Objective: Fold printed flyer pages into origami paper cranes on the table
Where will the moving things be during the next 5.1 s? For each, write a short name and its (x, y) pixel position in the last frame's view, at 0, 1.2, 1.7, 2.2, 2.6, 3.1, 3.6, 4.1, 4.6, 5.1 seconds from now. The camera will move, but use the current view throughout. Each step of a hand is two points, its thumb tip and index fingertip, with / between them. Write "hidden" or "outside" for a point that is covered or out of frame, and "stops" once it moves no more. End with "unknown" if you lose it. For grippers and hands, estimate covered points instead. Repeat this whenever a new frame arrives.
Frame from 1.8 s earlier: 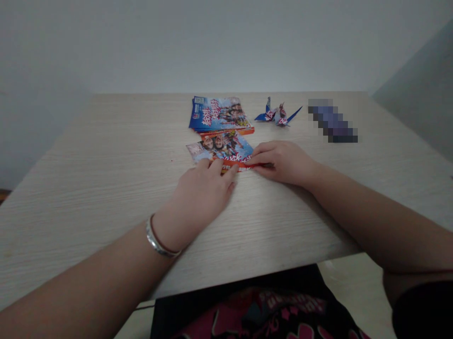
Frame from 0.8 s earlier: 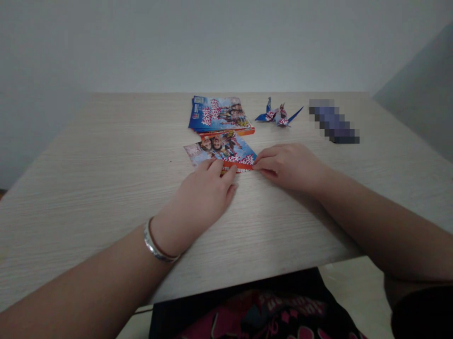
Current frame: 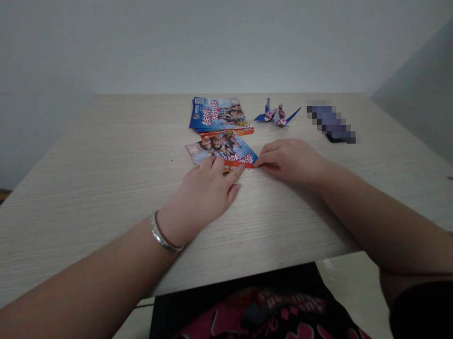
right hand: (263, 165)/(254, 168) (270, 165)/(260, 169) (261, 161)/(259, 164) (256, 158)/(245, 157) (260, 160)/(250, 162) (261, 160)/(252, 161) (270, 156)/(263, 160) (263, 162)/(253, 164) (259, 164)/(255, 166) (262, 164)/(257, 166)

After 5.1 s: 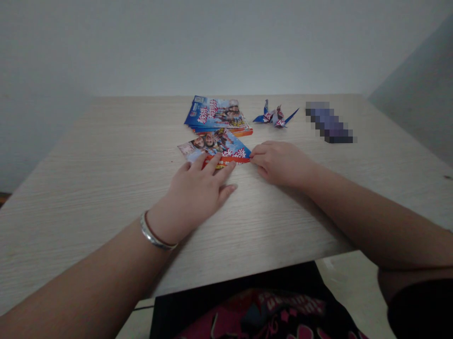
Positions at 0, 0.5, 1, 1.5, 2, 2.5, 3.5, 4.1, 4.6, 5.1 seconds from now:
folded printed flyer sheet: (217, 149) (217, 149) (219, 148) (225, 147) (233, 149) (236, 152) stops
left hand: (233, 185)/(232, 164) (233, 186)/(231, 163) (228, 186)/(227, 165) (229, 194)/(226, 170) (223, 188)/(225, 173) (222, 169)/(218, 164) (232, 172)/(232, 167) (241, 167)/(234, 168) (242, 170)/(232, 174) (224, 165)/(220, 171)
right hand: (258, 165)/(254, 167) (253, 168)/(240, 162) (257, 168)/(250, 166) (261, 167)/(257, 167) (268, 165)/(265, 167) (258, 169)/(261, 170) (248, 173)/(244, 170) (252, 163)/(245, 161) (253, 168)/(250, 168) (276, 153)/(273, 152)

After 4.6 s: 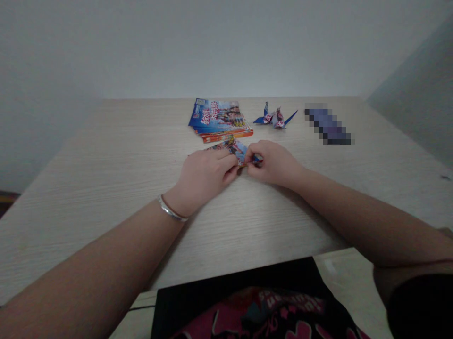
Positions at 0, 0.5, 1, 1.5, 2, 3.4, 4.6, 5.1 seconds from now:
folded printed flyer sheet: (232, 152) (230, 152) (233, 154) (230, 156) (237, 156) (240, 156) (247, 157) (250, 157)
left hand: (237, 167)/(229, 171) (222, 163)/(218, 168) (227, 163)/(228, 166) (228, 172)/(224, 175) (219, 173)/(217, 175) (234, 174)/(232, 176) (227, 171)/(237, 166) (234, 176)/(240, 170)
right hand: (248, 166)/(246, 165) (269, 152)/(267, 152) (249, 160)/(245, 158) (243, 170)/(242, 173) (263, 161)/(269, 165) (262, 160)/(258, 162) (262, 164)/(258, 171) (260, 157)/(262, 164)

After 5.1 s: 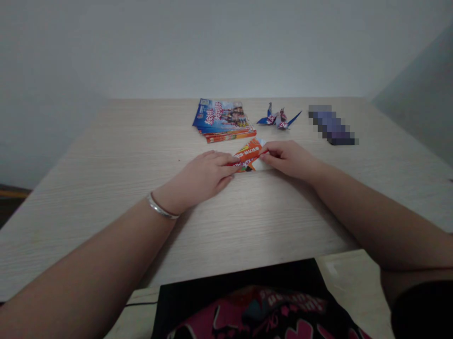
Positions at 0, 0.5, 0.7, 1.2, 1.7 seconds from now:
left hand: (233, 176)/(240, 170) (234, 181)/(240, 166) (236, 183)/(243, 169) (245, 192)/(247, 168) (239, 196)/(241, 172)

